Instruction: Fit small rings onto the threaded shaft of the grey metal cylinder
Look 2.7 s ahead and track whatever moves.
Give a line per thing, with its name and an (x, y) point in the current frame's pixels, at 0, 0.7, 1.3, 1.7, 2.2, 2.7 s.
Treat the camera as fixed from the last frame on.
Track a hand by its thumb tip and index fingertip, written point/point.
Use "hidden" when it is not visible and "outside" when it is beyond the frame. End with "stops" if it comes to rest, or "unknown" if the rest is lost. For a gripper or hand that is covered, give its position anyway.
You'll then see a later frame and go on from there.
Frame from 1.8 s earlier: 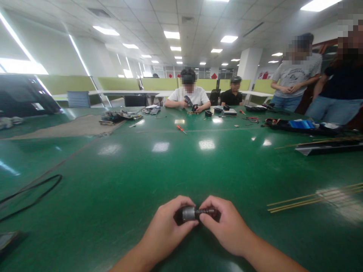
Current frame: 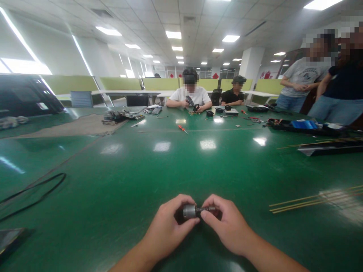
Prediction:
grey metal cylinder with threaded shaft: (195, 212) (194, 211) (193, 209) (192, 209) (191, 207) (189, 206)
left hand: (195, 218)/(195, 209) (194, 218)/(194, 208) (193, 217)/(193, 206) (194, 216)/(192, 205) (192, 214)/(190, 204) (192, 211)/(188, 201)
right hand: (203, 214)/(204, 215) (204, 213)/(203, 214) (204, 211)/(204, 213) (204, 209)/(204, 212) (204, 207)/(205, 210) (205, 204)/(207, 209)

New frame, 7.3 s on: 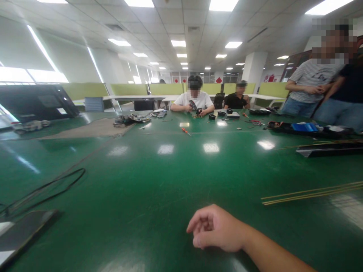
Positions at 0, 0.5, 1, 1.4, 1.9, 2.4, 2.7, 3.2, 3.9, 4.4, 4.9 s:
grey metal cylinder with threaded shaft: hidden hidden (139, 187) (194, 194) (196, 198) (193, 202) (191, 205) stops
right hand: (192, 251)/(189, 236) (199, 216)/(196, 214) (201, 208)/(198, 202) (207, 203)/(204, 185) (204, 205)/(200, 196) (203, 210)/(198, 199) (202, 213)/(196, 205) (201, 211)/(197, 207) (202, 210)/(199, 208) stops

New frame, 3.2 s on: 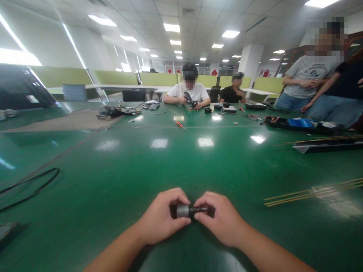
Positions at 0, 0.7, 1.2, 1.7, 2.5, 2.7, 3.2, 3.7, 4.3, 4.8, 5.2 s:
grey metal cylinder with threaded shaft: (188, 211) (188, 211) (188, 210) (188, 211) (187, 210) (187, 210) (187, 209) (186, 208) (185, 206) stops
left hand: (189, 220)/(188, 210) (189, 219)/(187, 210) (190, 221)/(187, 210) (190, 221)/(187, 210) (190, 219)/(187, 209) (190, 220)/(187, 209) (189, 219)/(186, 208) (190, 219)/(185, 208) (190, 216)/(185, 206) (190, 216)/(184, 205) (189, 214)/(185, 203)
right hand: (198, 216)/(194, 212) (200, 215)/(196, 213) (201, 216)/(197, 213) (200, 216)/(197, 214) (200, 215)/(198, 212) (200, 214)/(198, 212) (199, 213)/(198, 211) (200, 212)/(199, 210) (200, 210)/(200, 209) (200, 209)/(200, 207) (201, 208)/(201, 206)

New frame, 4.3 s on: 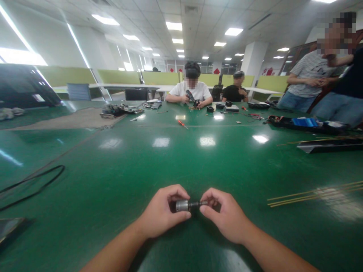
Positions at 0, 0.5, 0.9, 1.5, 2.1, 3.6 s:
left hand: (193, 215)/(187, 205) (192, 214)/(186, 203) (191, 213)/(187, 202) (190, 210)/(187, 199) (188, 209)/(186, 198) (188, 208)/(185, 196)
right hand: (202, 209)/(202, 208) (202, 208)/(202, 206) (203, 207)/(203, 205) (203, 206)/(203, 205) (204, 205)/(204, 205) (206, 203)/(208, 203)

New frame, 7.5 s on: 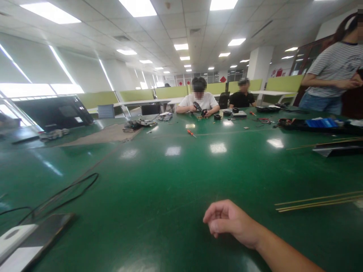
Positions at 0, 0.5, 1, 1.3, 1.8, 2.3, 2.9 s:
grey metal cylinder with threaded shaft: hidden hidden (144, 229) (187, 212) (191, 225) (194, 227) (195, 228)
right hand: (209, 231)/(206, 224) (208, 233)/(206, 226) (206, 235)/(204, 225) (211, 223)/(204, 201) (208, 233)/(200, 211) (205, 235)/(198, 223) (204, 234)/(199, 229)

